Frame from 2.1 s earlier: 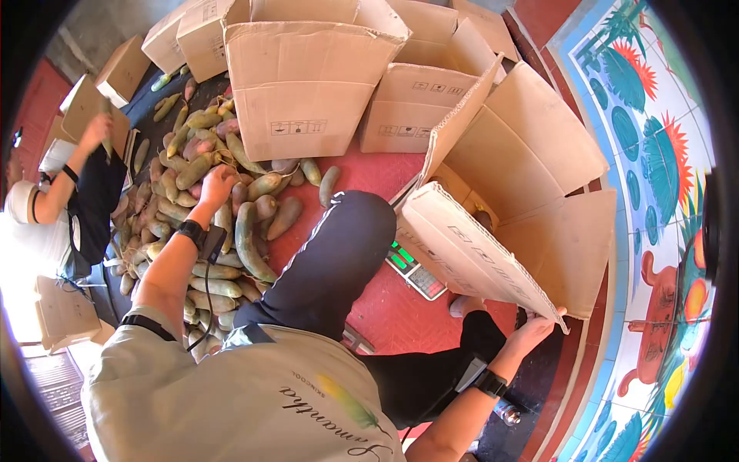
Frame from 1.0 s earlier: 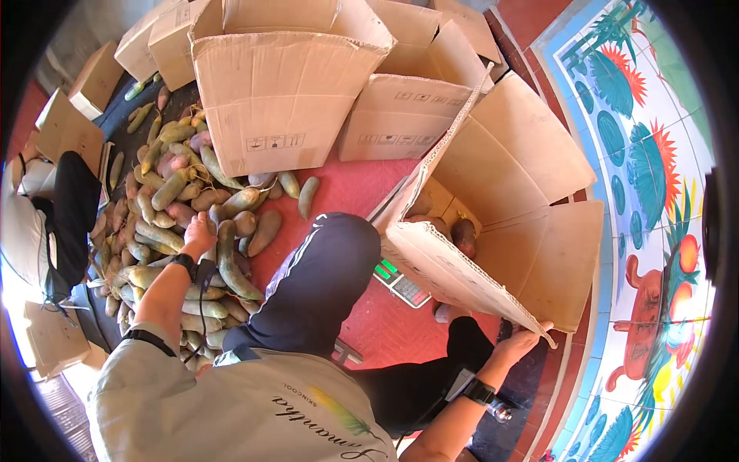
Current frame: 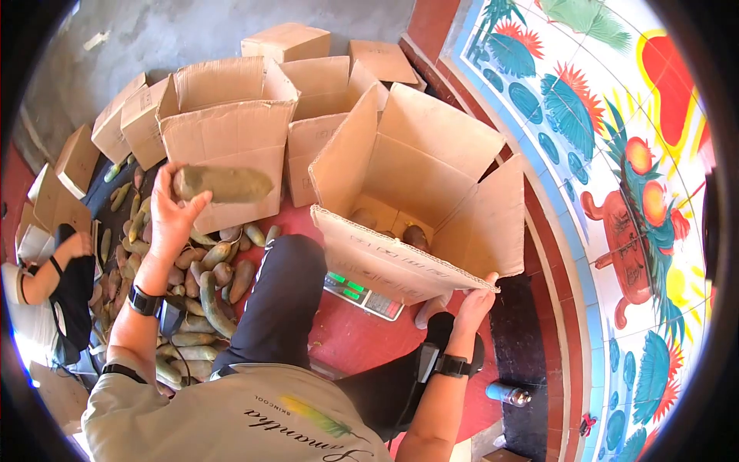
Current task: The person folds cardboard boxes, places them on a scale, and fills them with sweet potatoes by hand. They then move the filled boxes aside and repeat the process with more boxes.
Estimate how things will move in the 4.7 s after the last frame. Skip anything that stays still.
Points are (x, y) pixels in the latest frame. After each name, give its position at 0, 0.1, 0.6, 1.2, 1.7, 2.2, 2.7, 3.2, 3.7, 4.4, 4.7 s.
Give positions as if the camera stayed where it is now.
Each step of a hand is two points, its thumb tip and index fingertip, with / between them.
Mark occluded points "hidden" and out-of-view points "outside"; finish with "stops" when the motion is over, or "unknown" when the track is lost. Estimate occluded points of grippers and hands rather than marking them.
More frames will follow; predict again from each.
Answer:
thick olive-green sweet potato: (224, 185) (236, 157) (366, 191) (390, 238) stops
stout yellow-brown sweet potato: hidden hidden hidden hidden hidden (148, 321) (148, 321) (148, 321) (152, 323) (157, 329) (170, 318)
left hand: (206, 196)/(186, 163) (216, 173)/(193, 135) (371, 197)/(372, 154) (372, 207)/(390, 183) (262, 215)/(266, 191) (196, 298)/(190, 289) (205, 302)/(198, 288) (146, 328)/(135, 316) (145, 336)/(135, 321) (161, 351)/(146, 334) (174, 332)/(159, 319)
right hand: (495, 276)/(473, 276) (491, 276)/(475, 271) (492, 273)/(478, 267) (494, 274)/(476, 279) (494, 278)/(483, 271) (499, 281)/(496, 275) (506, 282)/(493, 272) (500, 281)/(491, 272) (501, 281)/(496, 272) (502, 279)/(490, 268) (500, 278)/(485, 270)

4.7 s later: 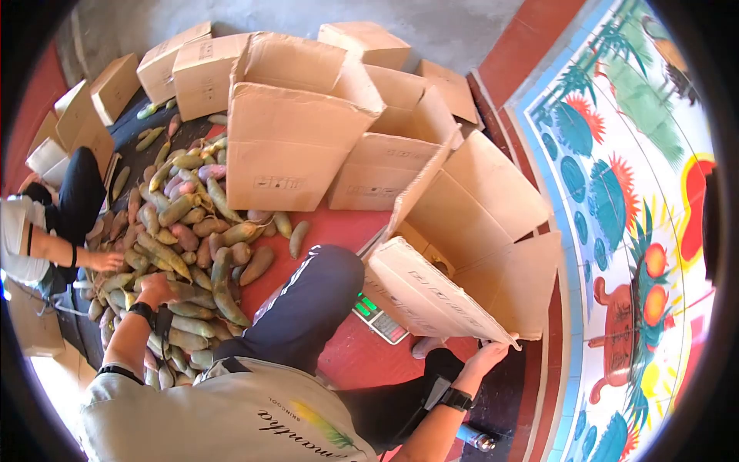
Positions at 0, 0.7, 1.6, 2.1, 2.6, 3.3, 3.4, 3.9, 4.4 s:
stout yellow-brown sweet potato: (181, 290) hidden hidden (317, 195) (479, 284) hidden hidden hidden hidden
left hand: (177, 301)/(164, 282) (179, 284)/(172, 272) (175, 269)/(171, 265) (235, 147)/(227, 159) (462, 248)/(450, 255) (328, 235)/(334, 224) (285, 249)/(288, 241) (197, 308)/(193, 302) (190, 319)/(189, 303)

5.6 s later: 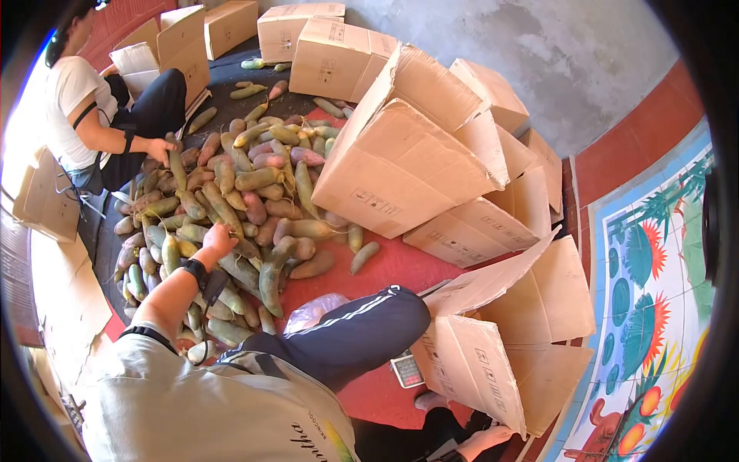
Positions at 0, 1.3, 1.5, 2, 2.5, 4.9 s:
left hand: (237, 244)/(233, 232) (621, 299)/(699, 200) (401, 216)/(442, 183) (211, 296)/(212, 285) (233, 313)/(244, 301) unknown

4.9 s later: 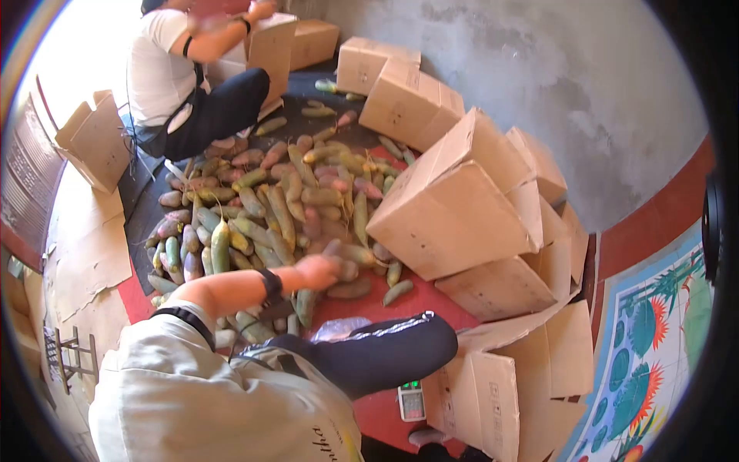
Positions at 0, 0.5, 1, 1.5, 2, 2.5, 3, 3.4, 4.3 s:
plump yellow-green sweet potato: (221, 247) (221, 247) (221, 247) (225, 256) (236, 294) (418, 298) (571, 356) (582, 345) (504, 400)

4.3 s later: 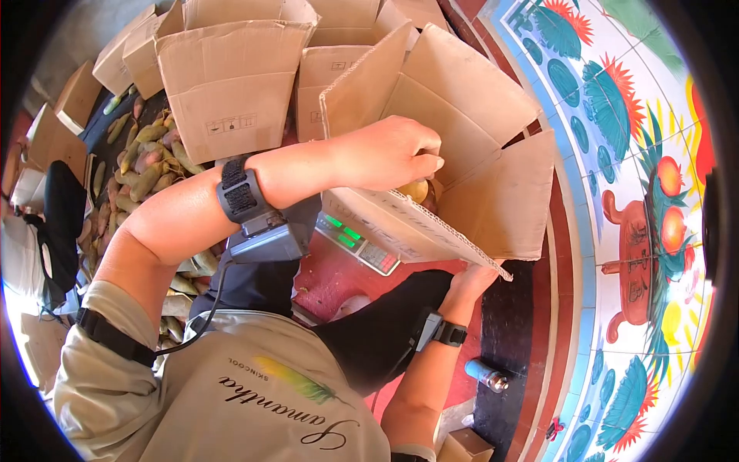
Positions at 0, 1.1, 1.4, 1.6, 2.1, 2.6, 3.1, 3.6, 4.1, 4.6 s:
plump yellow-green sweet potato: (413, 191) hidden hidden hidden hidden hidden (441, 218) stops
long green sweet potato with yellow end: hidden (182, 285) (182, 285) (182, 285) (182, 285) (154, 283) (125, 281) (133, 286) (157, 237) (164, 247)
left hand: (437, 164)/(421, 165) (166, 264)/(165, 263) (174, 295)/(172, 292) (187, 307)/(186, 295) (193, 308)/(194, 299) (183, 293)/(184, 293) (161, 286)/(160, 283) (128, 264)/(126, 267) (122, 215)/(121, 221) (128, 224)/(128, 228)

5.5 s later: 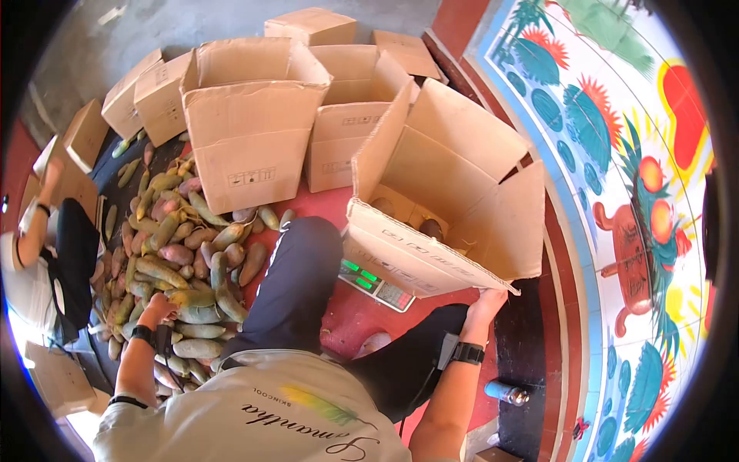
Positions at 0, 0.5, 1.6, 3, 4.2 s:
long green sweet potato with yellow end: (192, 298) (206, 189) (435, 237) hidden hidden
left hand: (176, 307)/(172, 310) (166, 218)/(172, 220) (405, 207)/(419, 200) (187, 314)/(177, 299) (195, 300)/(186, 306)
right hand: (505, 274)/(501, 265) (502, 276)/(496, 266) (499, 270)/(503, 260) (503, 273)/(500, 268) (519, 283)/(504, 278)

